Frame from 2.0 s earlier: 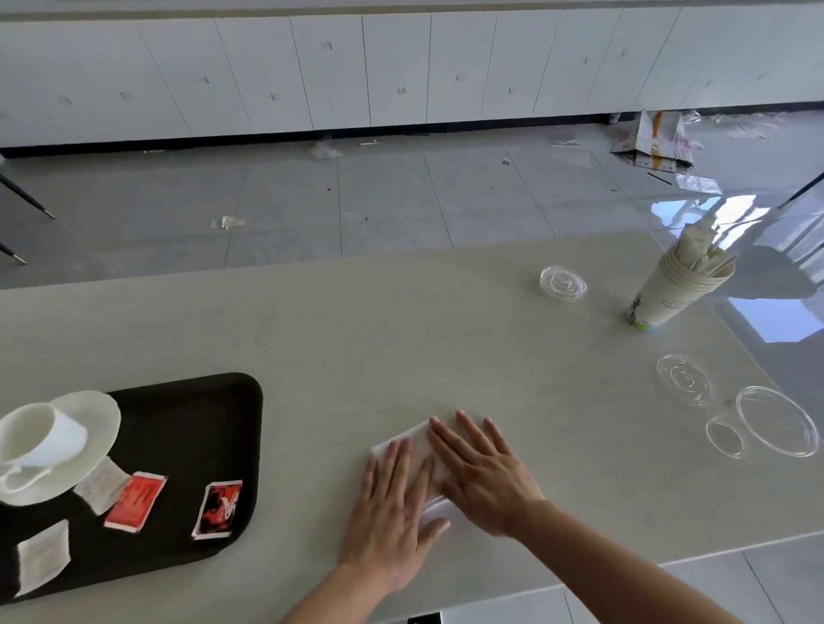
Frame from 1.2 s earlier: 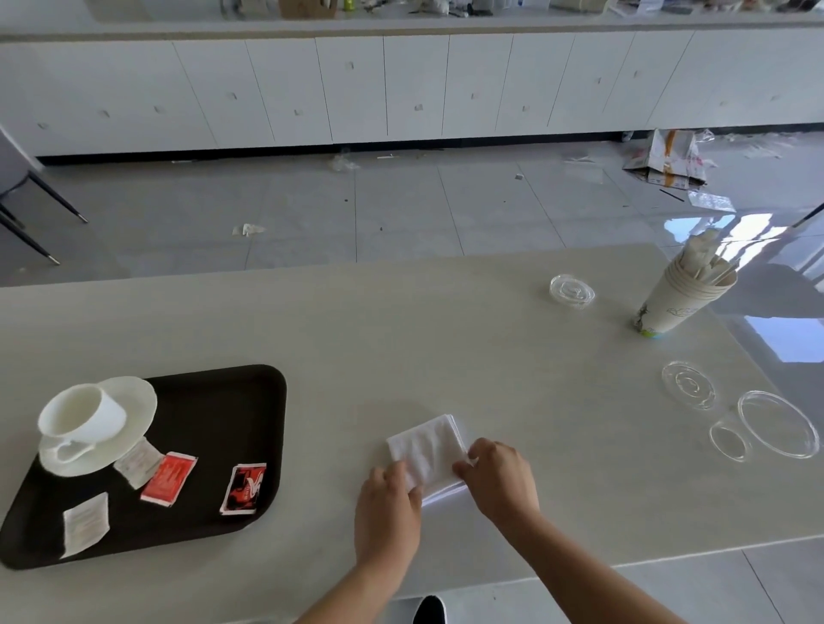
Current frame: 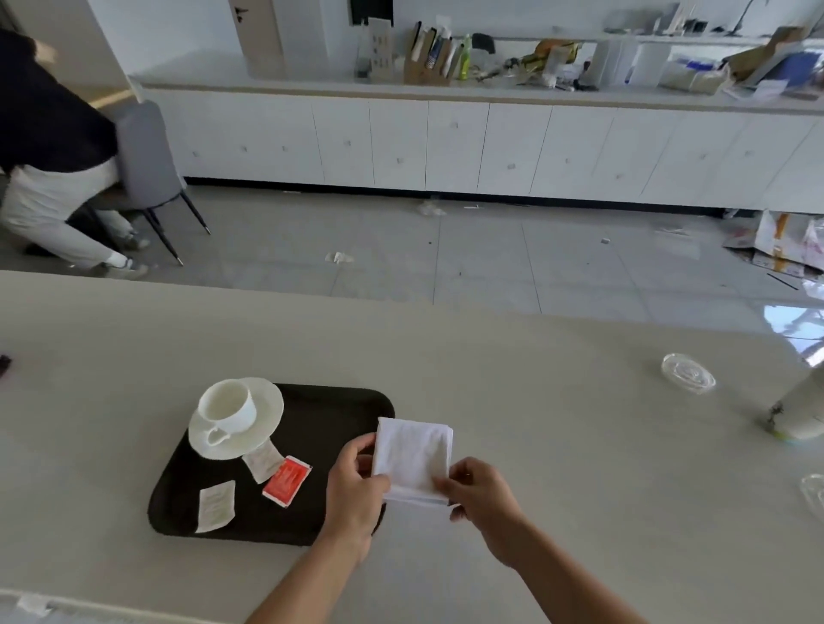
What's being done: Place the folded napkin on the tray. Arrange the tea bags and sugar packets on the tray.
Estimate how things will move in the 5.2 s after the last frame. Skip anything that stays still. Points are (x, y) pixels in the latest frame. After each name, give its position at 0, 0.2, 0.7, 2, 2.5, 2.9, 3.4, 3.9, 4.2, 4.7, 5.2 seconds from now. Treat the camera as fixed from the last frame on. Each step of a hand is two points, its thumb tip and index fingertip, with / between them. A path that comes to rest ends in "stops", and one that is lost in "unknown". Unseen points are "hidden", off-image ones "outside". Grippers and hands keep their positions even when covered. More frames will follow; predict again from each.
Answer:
white folded napkin: (413, 461) (381, 441) (356, 423) (350, 422) stops
red tea bag packet: (286, 481) (286, 481) (286, 481) (286, 481) (286, 481) (286, 481) (286, 481) (286, 481) (293, 476) (317, 486) (318, 492)
red and black tea bag packet: (351, 507) (351, 507) (351, 507) (351, 507) (351, 507) (351, 507) (341, 498) (330, 490) (341, 495) stops
left hand: (386, 484)/(382, 437) (355, 457)/(350, 422) (325, 427)/(328, 400) (311, 469)/(319, 454) (319, 442)/(328, 435) (282, 480)/(295, 457) (207, 520)/(207, 507) (246, 528)/(257, 497) (291, 513)/(298, 491) (315, 501)/(312, 491) (320, 518)/(308, 500)
right hand: (437, 483)/(449, 489) (403, 457)/(417, 461) (369, 433)/(380, 435) (360, 443)/(369, 440) (357, 440)/(367, 441) (354, 445)/(356, 434) (322, 484)/(328, 475) (333, 505)/(324, 491) (341, 513)/(338, 497) (353, 508)/(345, 502) (349, 509)/(342, 496)

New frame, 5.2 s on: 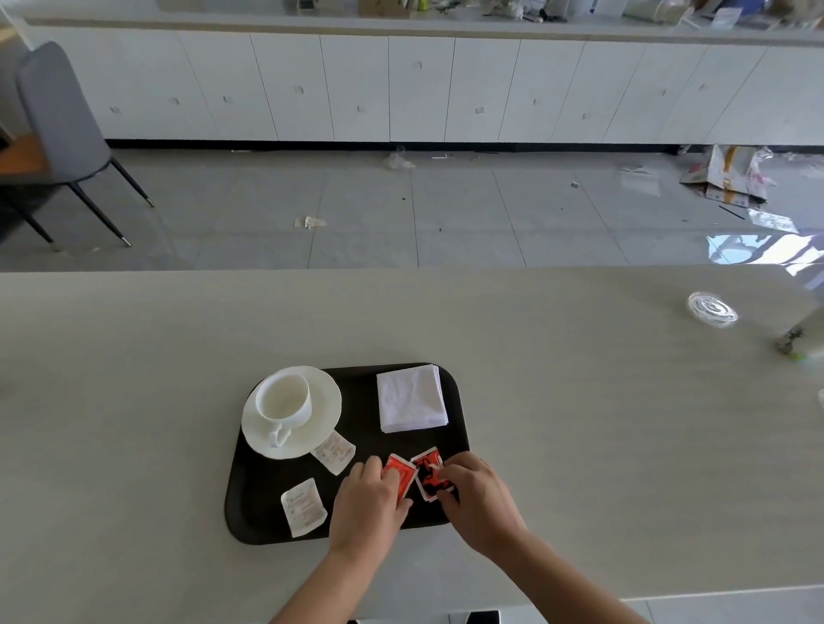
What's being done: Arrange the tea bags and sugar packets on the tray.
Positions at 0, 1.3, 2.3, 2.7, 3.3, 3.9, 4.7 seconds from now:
red and black tea bag packet: (430, 473) (425, 478) (412, 480) (398, 494) (358, 490) stops
white and brown sugar packet: (304, 507) (304, 507) (310, 504) (313, 503) (324, 504) (322, 487) (325, 483)
left hand: (416, 500)/(397, 485) (417, 478)/(406, 455) (306, 525)/(306, 494) (319, 523)/(305, 490) (311, 499)/(309, 486) (305, 531)/(305, 505) (321, 527)/(321, 496)
right hand: (446, 487)/(433, 476) (446, 477)/(435, 477) (423, 465)/(428, 446) (425, 476)/(426, 467) (340, 445)/(355, 451) (339, 446)/(350, 448) (356, 446)/(361, 445)

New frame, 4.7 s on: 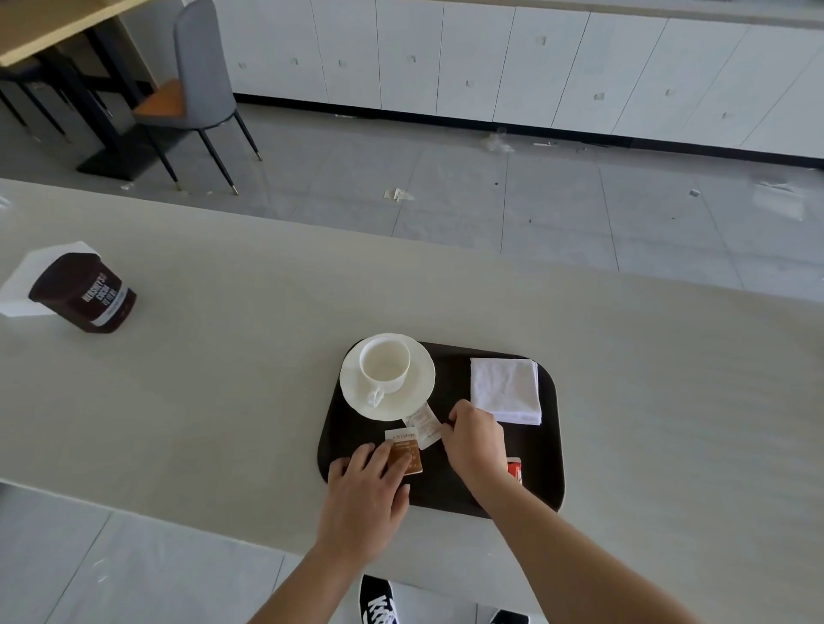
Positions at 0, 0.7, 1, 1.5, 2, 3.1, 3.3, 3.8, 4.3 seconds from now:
red and black tea bag packet: (514, 471) (514, 471) (514, 471) (514, 471) (514, 471) (529, 490) (538, 490) (546, 490) (546, 488)
white and brown sugar packet: (404, 452) (405, 451) (410, 465) (412, 466) (408, 463) hidden hidden hidden hidden
white and brown sugar packet: (424, 425) (436, 427) (426, 433) (423, 440) (427, 449) (428, 467) (448, 476) (458, 477) (466, 476)
left hand: (403, 493)/(405, 463) (399, 493)/(404, 462) (402, 497)/(408, 469) (403, 497)/(411, 468) (404, 474)/(407, 448) (427, 464)/(411, 447) (447, 472)/(432, 450) (452, 477)/(444, 452) (454, 473)/(450, 446)
right hand: (443, 424)/(449, 425) (454, 427)/(458, 435) (475, 445)/(462, 450) (436, 447)/(417, 418) (427, 450)/(434, 434) (507, 477)/(516, 458) (510, 477)/(517, 460) (508, 477)/(518, 457) (507, 475)/(517, 452)

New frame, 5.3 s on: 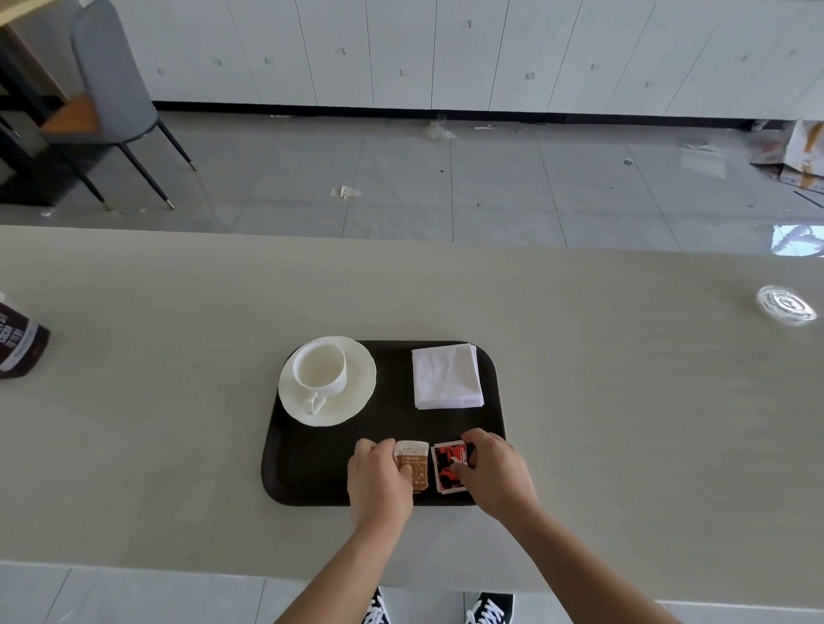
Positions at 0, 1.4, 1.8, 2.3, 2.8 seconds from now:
red and black tea bag packet: (451, 467) (440, 475) stops

